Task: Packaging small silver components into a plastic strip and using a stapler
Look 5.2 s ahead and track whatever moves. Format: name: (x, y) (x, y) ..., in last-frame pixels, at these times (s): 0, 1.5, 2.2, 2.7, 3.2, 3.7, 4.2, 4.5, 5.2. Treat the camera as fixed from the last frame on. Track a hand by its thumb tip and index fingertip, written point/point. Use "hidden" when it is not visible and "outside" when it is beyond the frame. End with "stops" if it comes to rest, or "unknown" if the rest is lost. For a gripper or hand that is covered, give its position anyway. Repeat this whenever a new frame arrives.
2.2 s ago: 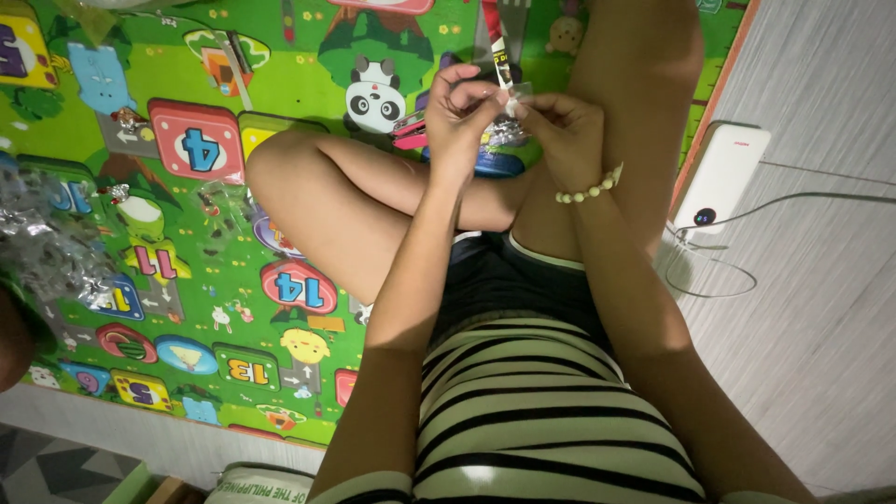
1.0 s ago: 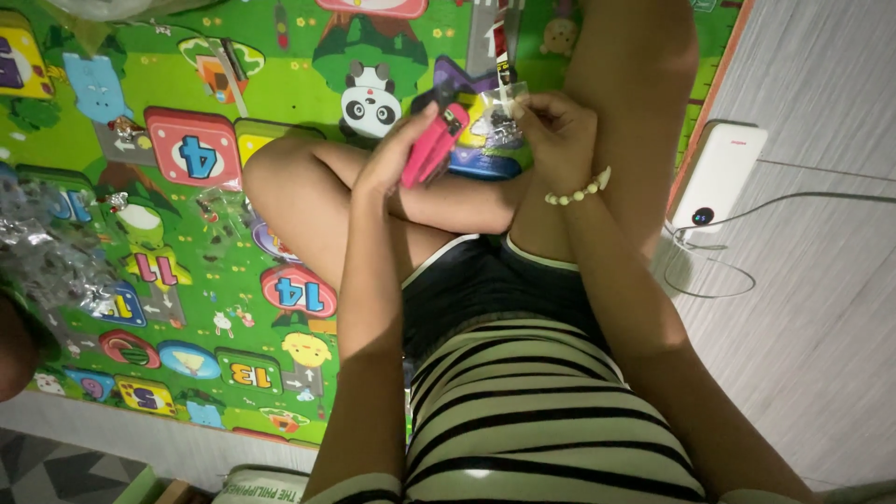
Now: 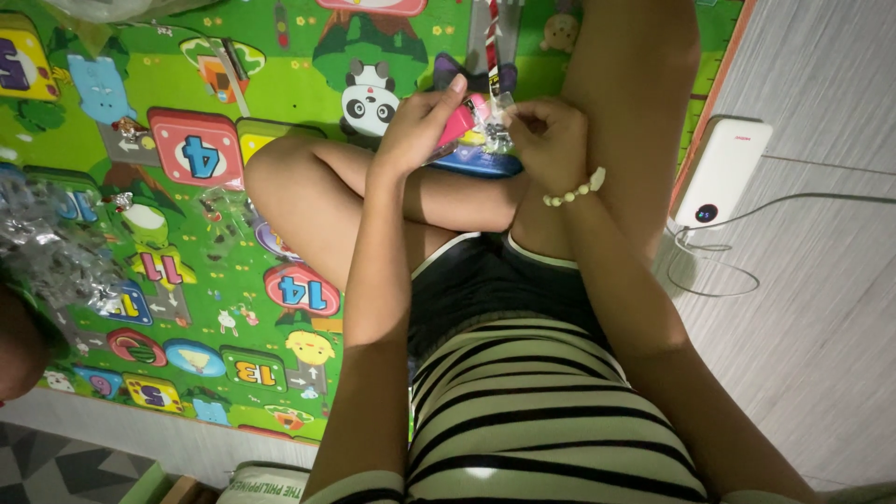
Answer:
pink stapler: (462, 120) (434, 139) stops
red and white printed strip: (491, 53) (443, 85) (454, 143) (431, 111) (456, 117) (472, 108) (466, 106) (469, 103) (488, 95)
small clear packet: hidden (490, 186) (483, 203) (475, 213) (480, 207) (492, 197) (494, 191) (495, 189) (506, 182)
left hand: (464, 80)/(436, 127) (487, 166)/(486, 171) (473, 193)/(469, 185) (473, 191)/(468, 185) (483, 188)/(478, 181) (493, 177)/(488, 170) (492, 172)/(489, 168) (493, 167)/(491, 164) (477, 149)/(473, 141)
right hand: (507, 116)/(504, 115) (503, 169)/(504, 158) (503, 191)/(505, 180) (492, 197)/(496, 194) (485, 198)/(491, 189) (505, 185)/(508, 179) (502, 187)/(508, 183) (501, 188)/(506, 182) (516, 177)/(514, 175)

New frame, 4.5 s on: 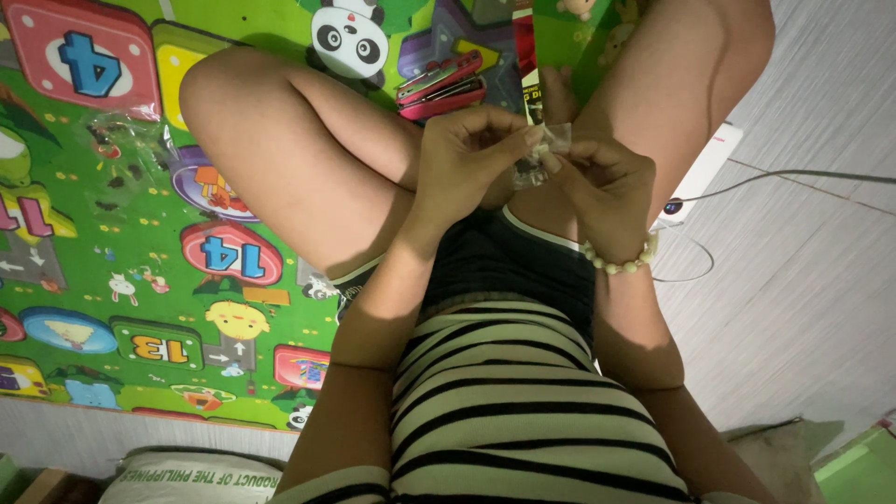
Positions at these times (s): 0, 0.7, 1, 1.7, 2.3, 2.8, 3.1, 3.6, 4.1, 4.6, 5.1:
pink stapler: (440, 87) (440, 87) (457, 101) (503, 139) (521, 133) (526, 135) (527, 139) (516, 126) (521, 86) (451, 60) (451, 60)
red and white printed strip: (526, 50) (542, 46) (555, 56) (557, 57) (522, 62) (514, 62) (509, 65) (501, 56) (590, 80) (642, 57) (639, 20)
small clear packet: (538, 157) (543, 150) (554, 139) (550, 139) (535, 153) (532, 158) (531, 161) (528, 153) (558, 178) (573, 150) (588, 121)
left hand: (543, 131)/(541, 127) (511, 108)/(507, 97) (460, 64)/(461, 38) (511, 105)/(509, 142) (531, 94)/(506, 143) (523, 101)/(509, 127) (518, 105)/(508, 118) (498, 94)/(491, 113) (517, 61)/(507, 61) outside outside
right hand: (542, 155)/(548, 150) (555, 145)/(553, 143) (568, 133)/(568, 127) (559, 131)/(564, 126) (542, 144)/(542, 136) (538, 142)/(539, 140) (539, 143)/(538, 142) (532, 155)/(551, 120) (586, 131)/(585, 110) (620, 96)/(629, 90) (612, 64)/(603, 54)

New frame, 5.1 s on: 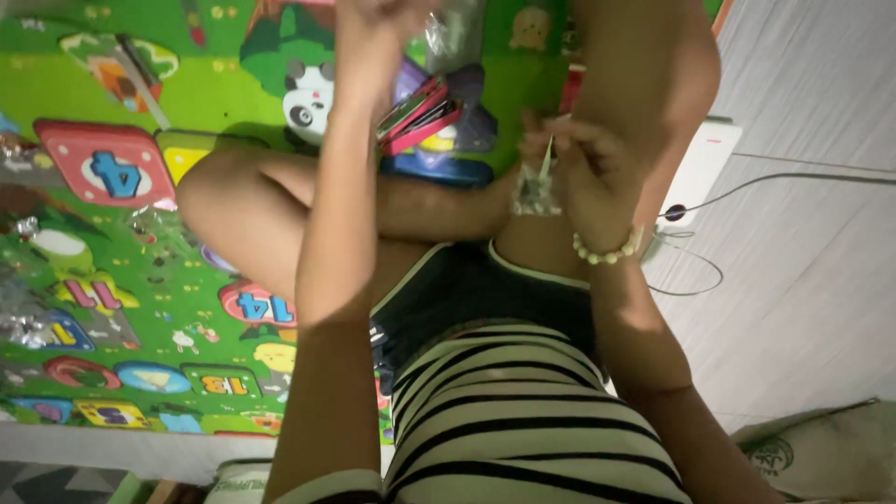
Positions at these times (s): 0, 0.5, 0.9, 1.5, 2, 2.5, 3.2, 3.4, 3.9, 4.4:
pink stapler: (420, 116) (420, 116) (420, 116) (420, 116) (420, 116) (420, 116) (438, 107) (418, 127) (479, 184) (486, 192)
red and white printed strip: (571, 90) (516, 157) (516, 180) (509, 176) (488, 183) (486, 175) (522, 116) (527, 104) (497, 111) (482, 122)
small clear packet: (448, 35) (501, 251) (496, 271) (493, 266) (510, 267) (512, 254) (525, 197) (531, 187) (512, 195) (506, 206)
left hand: (456, 56)/(453, 44) (491, 219)/(489, 214) (498, 238)/(486, 239) (492, 241)/(495, 247) (496, 251)/(492, 260) (495, 241)/(491, 253) (450, 123)/(429, 74) (419, 117)/(426, 81) (485, 151)/(466, 178) (471, 157)/(452, 175)
right hand: (553, 134)/(541, 126) (507, 205)/(505, 194) (508, 235)/(503, 198) (508, 239)/(502, 224) (510, 244)/(510, 234) (518, 230)/(521, 226) (535, 187)/(541, 179) (539, 178)/(543, 172) (518, 177)/(518, 171) (509, 185)/(511, 181)

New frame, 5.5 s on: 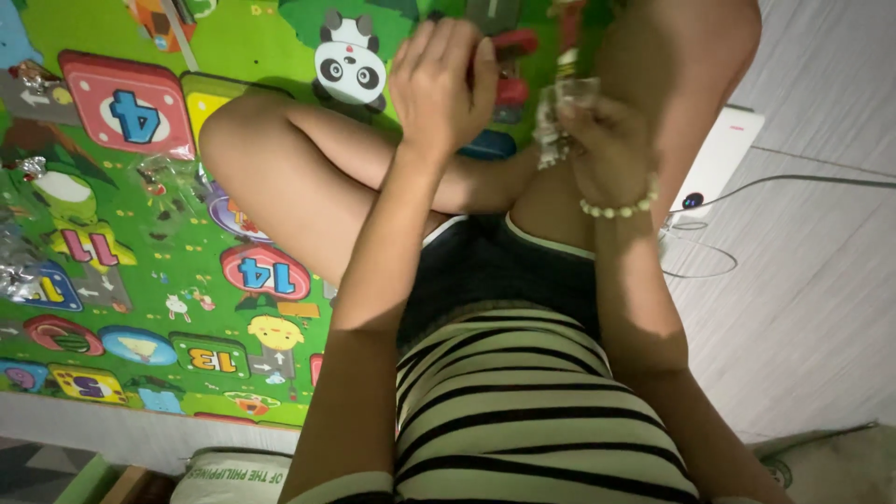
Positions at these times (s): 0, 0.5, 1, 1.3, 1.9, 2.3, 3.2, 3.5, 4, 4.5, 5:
pink stapler: (507, 67) (460, 66) stops
red and white printed strip: (568, 31) outside outside outside (549, 53) (540, 63) (571, 64) (565, 70) (550, 76) (547, 76) (544, 71)
small clear packet: (563, 118) (615, 88) (596, 77) (584, 77) hidden hidden hidden hidden hidden hidden hidden
small clear packet: hidden hidden hidden (497, 44) (522, 104) (540, 149) (551, 155) (549, 162) (552, 163) (552, 163) (553, 154)
left hand: (485, 39)/(473, 55) outside unknown
right hand: (560, 109)/(558, 100) (609, 78)/(620, 84) (609, 69)/(609, 69) (604, 64)/(592, 57) (549, 144)/(532, 144) (553, 137)/(542, 150) (554, 138)/(548, 128) (553, 141)/(546, 129) (553, 143)/(545, 137) (555, 141)/(558, 135) (555, 138)/(558, 134)

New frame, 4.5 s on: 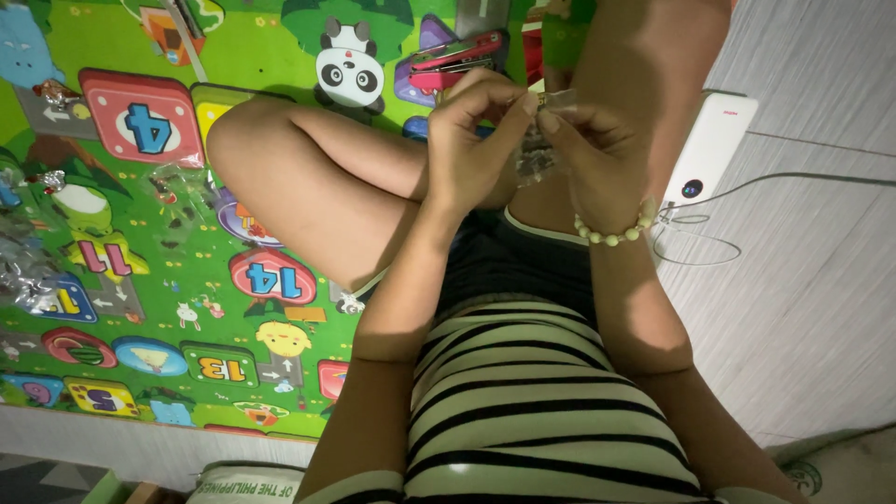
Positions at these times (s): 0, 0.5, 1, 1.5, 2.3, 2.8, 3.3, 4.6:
pink stapler: (455, 64) (455, 64) (455, 64) (455, 29) (511, 90) (509, 90) (510, 81) (459, 64)
red and white printed strip: (532, 50) (529, 46) (544, 36) (565, 18) (524, 34) (513, 26) (515, 31) outside
small clear packet: (542, 137) (542, 129) (543, 114) (559, 100) (535, 123) (526, 125) (515, 130) (606, 60)
left hand: (531, 97)/(533, 107) (531, 91)/(534, 101) (494, 89)/(477, 43) (436, 2)/(459, 3) (513, 44)/(487, 72) (487, 52)/(472, 69) (482, 39)/(470, 66) outside
right hand: (545, 118)/(546, 111) (545, 116)/(547, 111) (558, 102)/(558, 99) (572, 90)/(575, 87) (539, 90)/(540, 89) (532, 93)/(538, 90) (504, 99)/(520, 77) (629, 41)/(625, 46)

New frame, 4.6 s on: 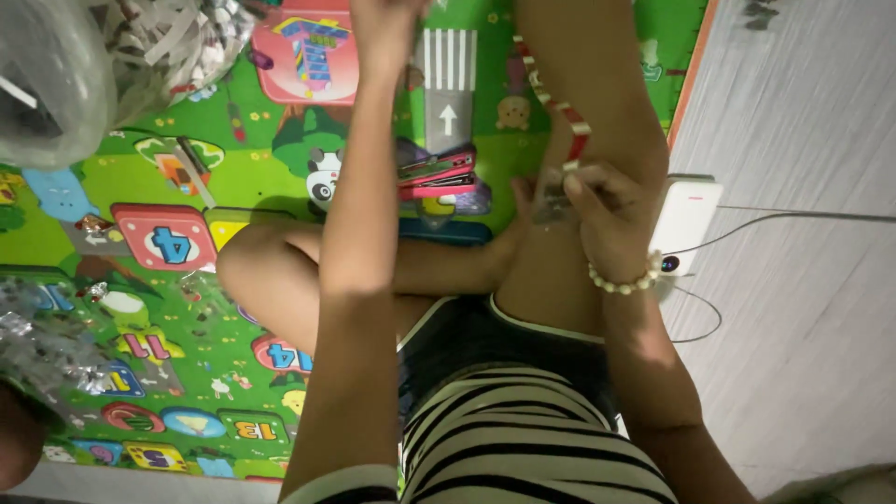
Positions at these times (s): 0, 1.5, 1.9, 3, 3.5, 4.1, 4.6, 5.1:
pink stapler: (437, 175) (437, 175) (437, 175) (437, 175) (437, 175) (434, 171) (465, 243) (470, 238)
red and white printed strip: (563, 109) (474, 235) (473, 232) (474, 235) (501, 209) (531, 176) (519, 186) (512, 193)
small clear packet: hidden (496, 301) (493, 298) (494, 304) (506, 272) (525, 242) (506, 240) (495, 251)
left hand: (439, 4)/outside (470, 284)/(442, 294) (485, 278)/(474, 272) (481, 291)/(474, 294) (460, 235)/(466, 212) (407, 148)/(440, 152) (459, 209)/(442, 236) (463, 205)/(450, 230)
right hand: (573, 180)/(571, 182) (485, 281)/(490, 270) (485, 280)/(486, 277) (496, 281)/(502, 272) (513, 263)/(515, 259) (533, 232)/(533, 229) (510, 228)/(509, 227) (494, 240)/(494, 239)

